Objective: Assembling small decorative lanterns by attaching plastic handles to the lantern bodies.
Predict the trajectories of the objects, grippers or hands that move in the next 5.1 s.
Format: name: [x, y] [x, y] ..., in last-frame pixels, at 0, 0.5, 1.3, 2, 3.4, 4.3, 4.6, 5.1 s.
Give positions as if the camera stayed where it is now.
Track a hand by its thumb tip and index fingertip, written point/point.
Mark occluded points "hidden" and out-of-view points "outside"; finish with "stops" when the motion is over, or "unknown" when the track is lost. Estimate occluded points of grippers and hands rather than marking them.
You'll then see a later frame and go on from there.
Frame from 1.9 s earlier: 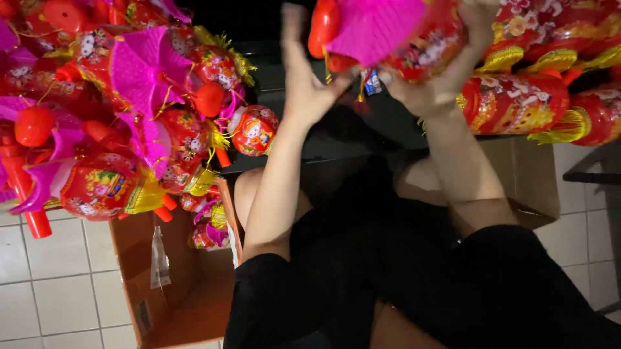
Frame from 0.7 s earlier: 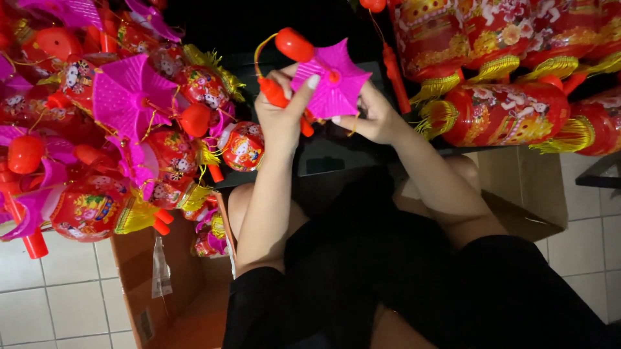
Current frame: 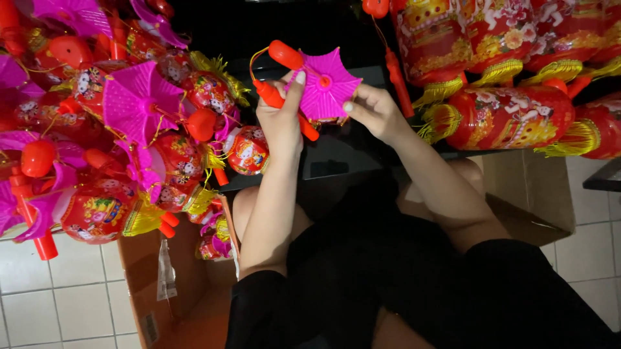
small red lantern with pink roof: [323, 88] [309, 84] [324, 122] [329, 139] [345, 76] [333, 71] [312, 63] [329, 68]
red plastic handle tube: [291, 112] [277, 111] [285, 117] [286, 104] [314, 110] [304, 116] [289, 113] [301, 114]
left hand: [299, 76]/[286, 98] [281, 73]/[271, 94] [306, 94]/[285, 105] [314, 106]/[307, 99] [349, 113]/[320, 85] [326, 93]/[302, 96] [308, 80]/[282, 91] [328, 94]/[295, 102]
right hand: [340, 104]/[338, 106] [344, 109]/[347, 132] [356, 109]/[353, 104] [353, 112]/[328, 95] [357, 106]/[359, 60] [334, 124]/[336, 131] [331, 138]/[330, 140] [382, 87]/[389, 56]

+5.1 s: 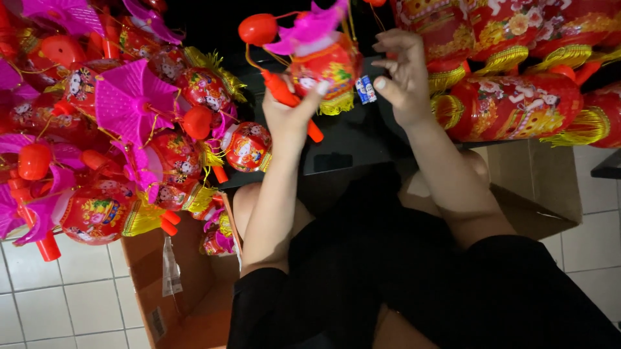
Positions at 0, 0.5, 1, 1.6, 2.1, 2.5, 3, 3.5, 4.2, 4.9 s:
small red lantern with pink roof: [324, 60] [342, 61] [350, 58] [330, 58] [354, 74] [368, 57] [339, 82] [328, 94] [345, 116] [337, 117]
red plastic handle tube: [296, 109] [306, 98] [328, 105] [295, 94] [313, 109] [307, 109] [313, 115] [317, 115] [379, 90] [397, 48]
left hand: [323, 87]/[290, 96] [354, 99]/[307, 62] [352, 92]/[316, 99] [343, 91]/[299, 59] [353, 112]/[313, 98] [324, 84]/[309, 58] [337, 107]/[335, 101] [310, 107]/[310, 97] [361, 147]/[336, 77] [323, 101]/[321, 80]
right hand: [379, 79]/[386, 46] [379, 66]/[377, 64] [353, 91]/[371, 83] [359, 81]/[360, 86] [347, 119]/[358, 70] [344, 95]/[393, 42] [329, 114]/[342, 60] [348, 121]/[345, 101] [369, 95]/[374, 82] [384, 65]/[378, 57]

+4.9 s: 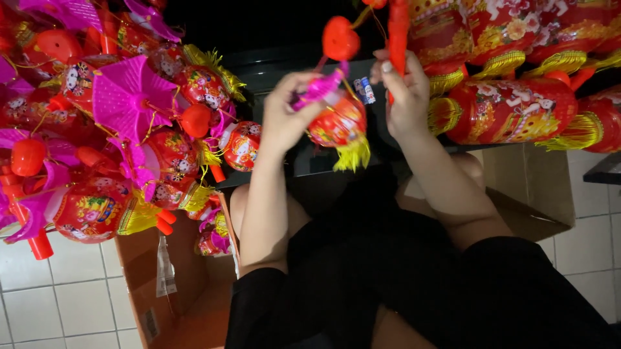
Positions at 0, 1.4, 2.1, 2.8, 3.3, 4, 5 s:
small red lantern with pink roof: [337, 116] [299, 119] [295, 115] [287, 111] [273, 108] stops
red plastic handle tube: [397, 48] [365, 91] [362, 93] [358, 100] [357, 94] [356, 98] [360, 86]
left hand: [323, 101]/[321, 79] [305, 92]/[286, 80] [298, 95]/[278, 83] [290, 90]/[264, 78] [345, 87]/[331, 73] [338, 85]/[340, 68] [327, 79]/[332, 64]
right hand: [384, 66]/[378, 57] [368, 79]/[354, 96] [364, 82]/[350, 98] [353, 88]/[342, 96] [357, 95]/[349, 87] [363, 103]/[359, 119] [377, 85]/[379, 104]

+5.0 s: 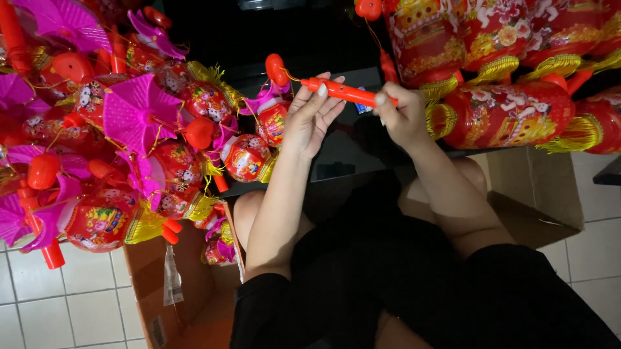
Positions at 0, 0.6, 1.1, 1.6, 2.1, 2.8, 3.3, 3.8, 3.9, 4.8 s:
red plastic handle tube: [357, 95] [354, 92] [355, 91] [357, 93] [355, 96] [352, 98] [363, 88] [330, 94] [331, 96] [341, 106]
blue and white battery: [368, 108] [368, 108] [368, 108] [368, 108] [368, 108] [368, 108] [368, 108] [363, 105] [362, 105] [356, 102]
left hand: [324, 89]/[329, 75] [322, 87]/[324, 72] [322, 87]/[325, 72] [322, 87]/[325, 73] [320, 87]/[324, 73] [318, 85]/[322, 71] [303, 85]/[315, 87] [328, 89]/[314, 90] [329, 89]/[313, 92] [344, 99]/[328, 101]
right hand: [373, 93]/[376, 112] [373, 88]/[379, 111] [376, 89]/[383, 105] [371, 93]/[377, 102] [355, 106]/[364, 93] [353, 107]/[366, 97] [374, 97]/[381, 95] [362, 96]/[358, 87] [357, 91]/[362, 75] [352, 106]/[360, 93]

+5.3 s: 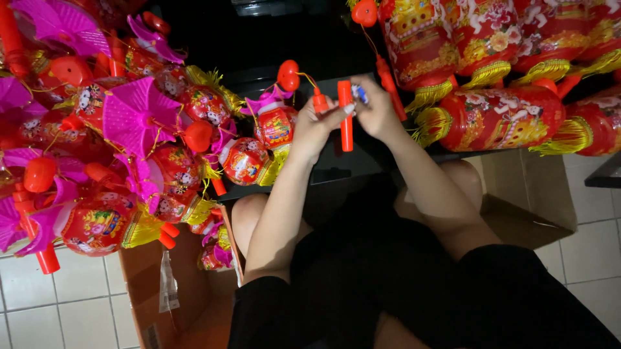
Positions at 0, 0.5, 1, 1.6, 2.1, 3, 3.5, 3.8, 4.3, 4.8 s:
red plastic handle tube: [345, 116] [356, 125] [354, 127] [352, 123] stops
blue and white battery: [363, 95] [372, 82] [380, 84] [376, 93] [372, 95] [369, 87] [367, 94] [361, 87] stops
left hand: [351, 107]/[335, 106] [365, 124]/[364, 117] [364, 126]/[345, 120] [361, 121]/[338, 122] [362, 124]/[340, 122] [361, 122]/[340, 120] [362, 122]/[344, 121] [363, 115]/[342, 117] stops
right hand: [352, 99]/[349, 80] [363, 83]/[364, 75] [366, 83]/[370, 75] [371, 84]/[368, 63] [371, 79]/[374, 72] [372, 82]/[385, 73] [368, 84]/[368, 86] [361, 91]/[360, 80] stops

